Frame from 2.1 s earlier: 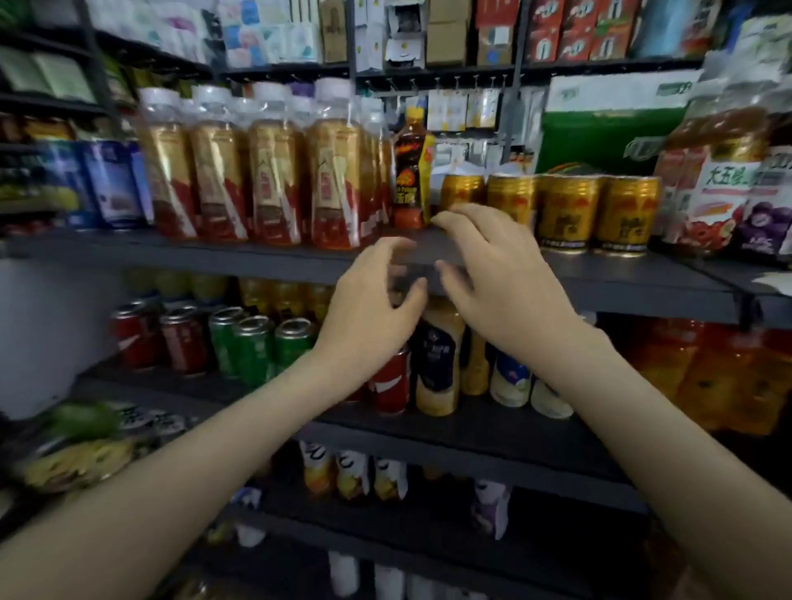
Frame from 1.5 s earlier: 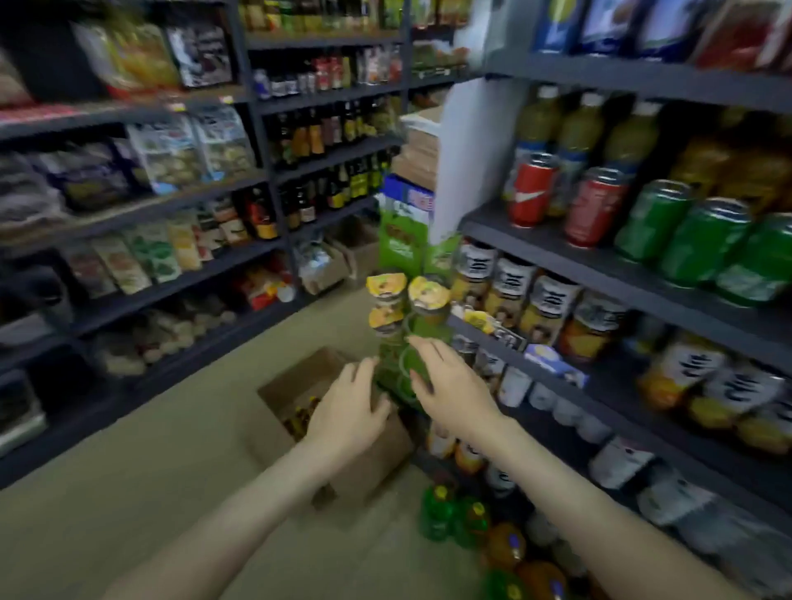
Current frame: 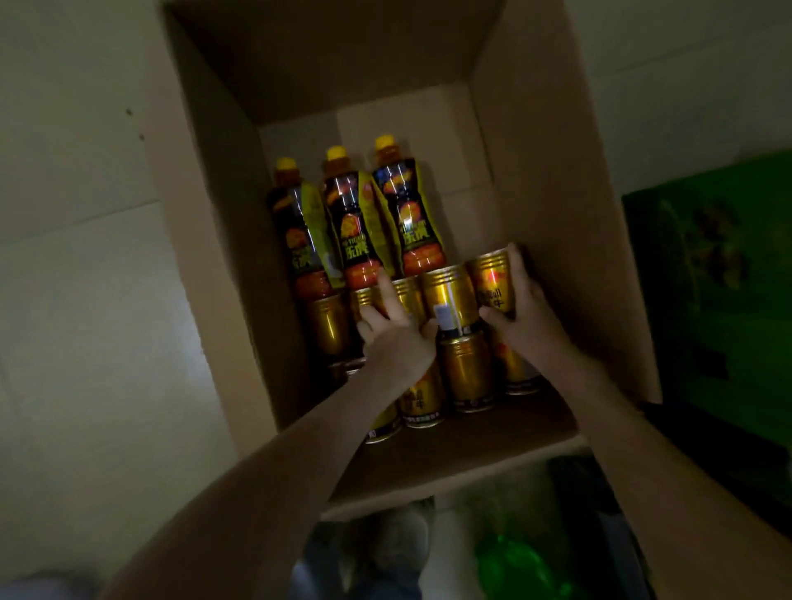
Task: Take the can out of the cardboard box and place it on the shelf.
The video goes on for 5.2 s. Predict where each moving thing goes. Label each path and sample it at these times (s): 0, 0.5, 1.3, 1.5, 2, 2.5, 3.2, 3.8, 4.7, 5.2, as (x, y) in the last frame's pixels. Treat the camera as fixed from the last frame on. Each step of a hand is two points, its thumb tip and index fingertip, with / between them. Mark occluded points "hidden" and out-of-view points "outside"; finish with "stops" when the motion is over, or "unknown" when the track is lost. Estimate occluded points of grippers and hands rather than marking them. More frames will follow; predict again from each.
gold Red Bull can: (406, 304) (393, 254) hidden hidden hidden hidden hidden hidden hidden hidden
gold Red Bull can: (495, 285) (592, 224) hidden hidden hidden hidden hidden hidden hidden hidden
left hand: (432, 312)/(375, 265) (448, 288)/(332, 174) unknown
right hand: (480, 308)/(509, 242) (518, 279)/(663, 142) unknown

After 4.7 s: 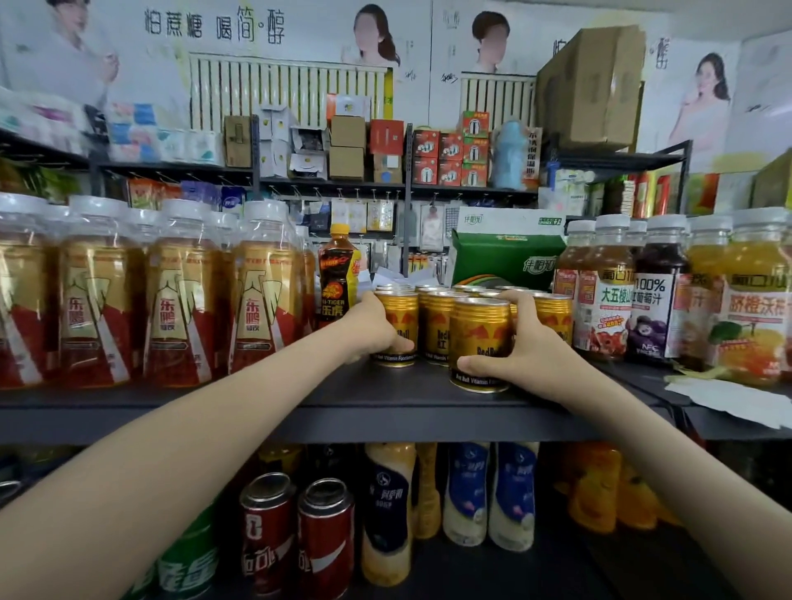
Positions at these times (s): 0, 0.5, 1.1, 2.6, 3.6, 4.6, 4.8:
gold Red Bull can: (396, 328) (451, 328) (450, 328) hidden hidden hidden hidden
gold Red Bull can: (480, 344) (574, 345) (581, 343) hidden hidden hidden hidden
left hand: (412, 341)/(359, 292) (470, 336)/(457, 276) (456, 343)/(459, 280) unknown
right hand: (458, 359)/(491, 290) (548, 360)/(584, 293) (557, 358)/(592, 294) unknown

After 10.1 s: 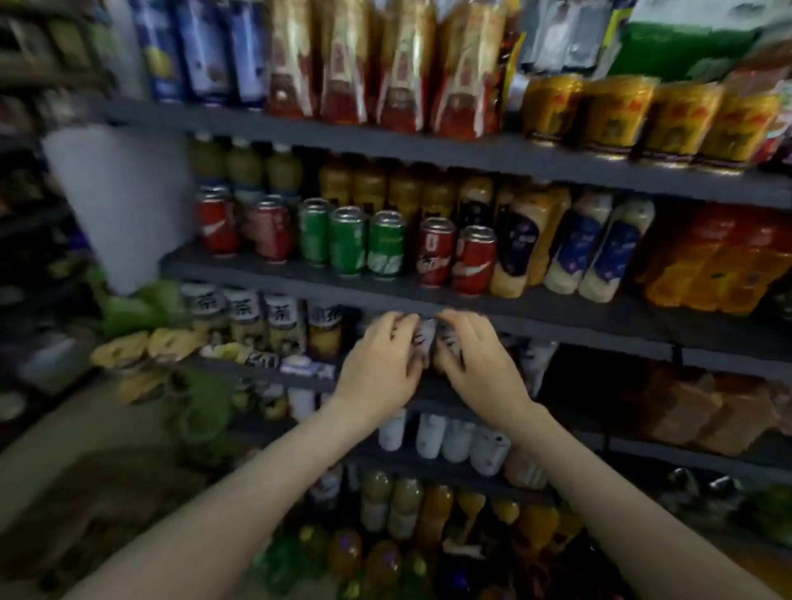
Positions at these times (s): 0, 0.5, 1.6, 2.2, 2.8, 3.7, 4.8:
gold Red Bull can: hidden hidden (95, 514) (155, 528) (38, 585) outside (336, 307)
gold Red Bull can: hidden hidden (133, 555) (133, 555) (130, 556) (17, 445) (382, 320)
left hand: (418, 351)/(414, 311) (90, 541)/(87, 507) (11, 565)/(5, 552) (113, 576)/(99, 559) (56, 575)/(30, 590) outside (346, 315)/(354, 300)
right hand: (442, 343)/(438, 314) (146, 502)/(138, 461) (120, 520)/(113, 506) (167, 538)/(150, 535) (126, 564)/(123, 529) (4, 449)/(26, 418) (358, 319)/(414, 256)

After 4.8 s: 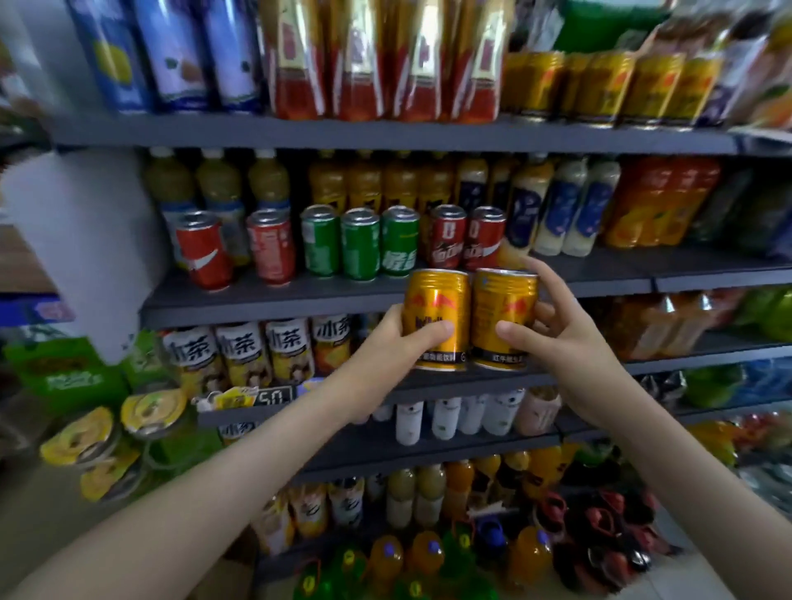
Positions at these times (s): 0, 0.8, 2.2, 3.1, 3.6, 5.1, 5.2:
gold Red Bull can: (437, 319) (574, 74) (570, 90) (576, 92) (572, 96) hidden hidden
gold Red Bull can: (502, 319) (675, 92) outside (635, 34) (668, 19) hidden hidden
left hand: (457, 324)/(439, 308) (604, 71)/(552, 60) (629, 54)/(600, 20) (639, 64)/(617, 50) (626, 67)/(599, 50) outside outside
right hand: (499, 324)/(521, 251) (664, 86)/(729, 15) outside (624, 42)/outside (664, 11)/outside (211, 594)/(190, 556) outside/(134, 588)

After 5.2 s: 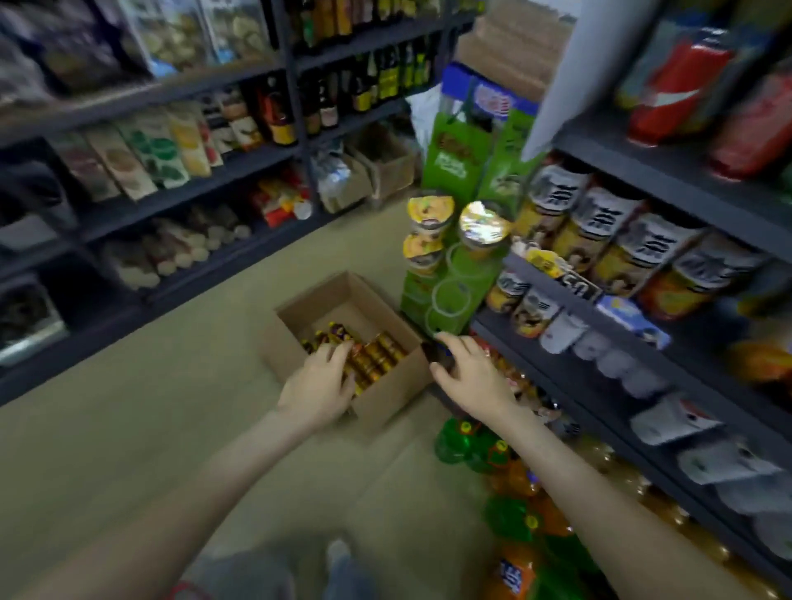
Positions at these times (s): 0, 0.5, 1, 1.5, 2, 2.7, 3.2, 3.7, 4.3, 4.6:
gold Red Bull can: hidden (358, 386) (358, 386) (353, 376) (360, 343) (351, 349) (335, 299) (337, 227) (596, 359) outside
gold Red Bull can: hidden (387, 342) (387, 342) (387, 342) (387, 342) (383, 340) (367, 307) (366, 244) (648, 425) outside
left hand: (352, 372)/(349, 338) (304, 347)/(305, 327) (319, 388)/(312, 364) (337, 367)/(331, 355) (365, 345)/(348, 327) (359, 355)/(345, 337) (347, 300)/(328, 288) (350, 239)/(338, 208) (612, 395)/(614, 312) outside
right hand: (431, 357)/(435, 328) (383, 340)/(377, 314) (355, 372)/(349, 360) (345, 375)/(347, 363) (365, 335)/(359, 344) (380, 348)/(377, 337) (362, 309)/(372, 292) (361, 229)/(368, 222) (633, 398)/(685, 369) outside

